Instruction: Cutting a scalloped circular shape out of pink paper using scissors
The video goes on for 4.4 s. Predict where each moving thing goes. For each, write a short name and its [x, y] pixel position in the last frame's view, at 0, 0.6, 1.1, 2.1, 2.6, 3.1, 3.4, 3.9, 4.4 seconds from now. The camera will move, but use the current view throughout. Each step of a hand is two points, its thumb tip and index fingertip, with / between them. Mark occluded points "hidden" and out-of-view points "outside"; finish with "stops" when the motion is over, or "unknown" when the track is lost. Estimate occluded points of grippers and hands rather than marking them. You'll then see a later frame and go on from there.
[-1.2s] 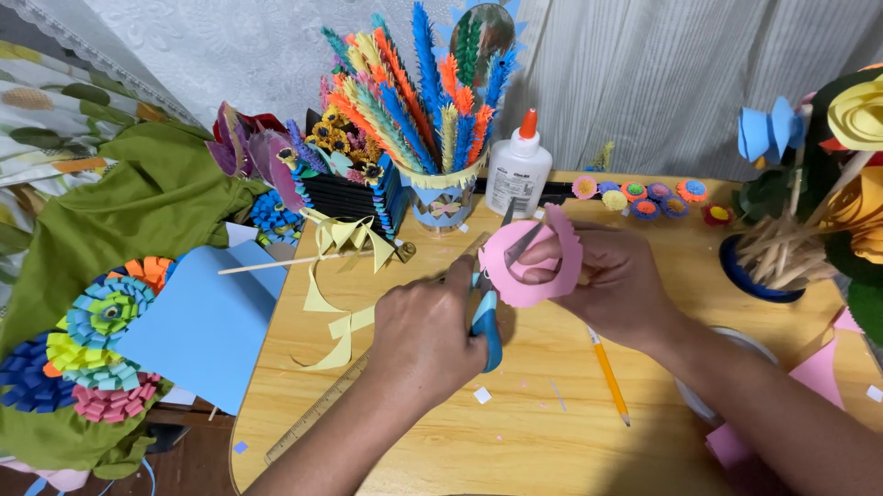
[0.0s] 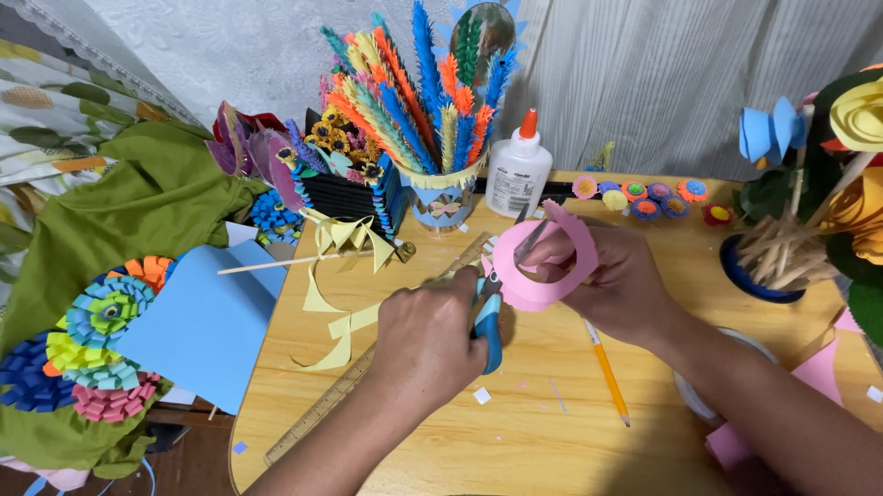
pink scalloped paper cutout: [544, 260] [548, 253] [546, 249] [544, 249] [545, 248] [551, 253] [555, 256] [553, 243] [554, 252]
left hand: [466, 335]/[469, 274] [473, 332]/[475, 274] [470, 334]/[473, 280] [461, 335]/[468, 297] [463, 335]/[470, 299] [469, 343]/[472, 298] [481, 334]/[494, 281] [488, 331]/[479, 303] [483, 339]/[497, 286]
right hand: [526, 273]/[524, 262] [532, 264]/[544, 233] [531, 264]/[546, 219] [539, 258]/[553, 199] [534, 265]/[552, 186] [542, 286]/[550, 190] [553, 290]/[552, 197] [543, 253]/[554, 172] [543, 267]/[553, 173]

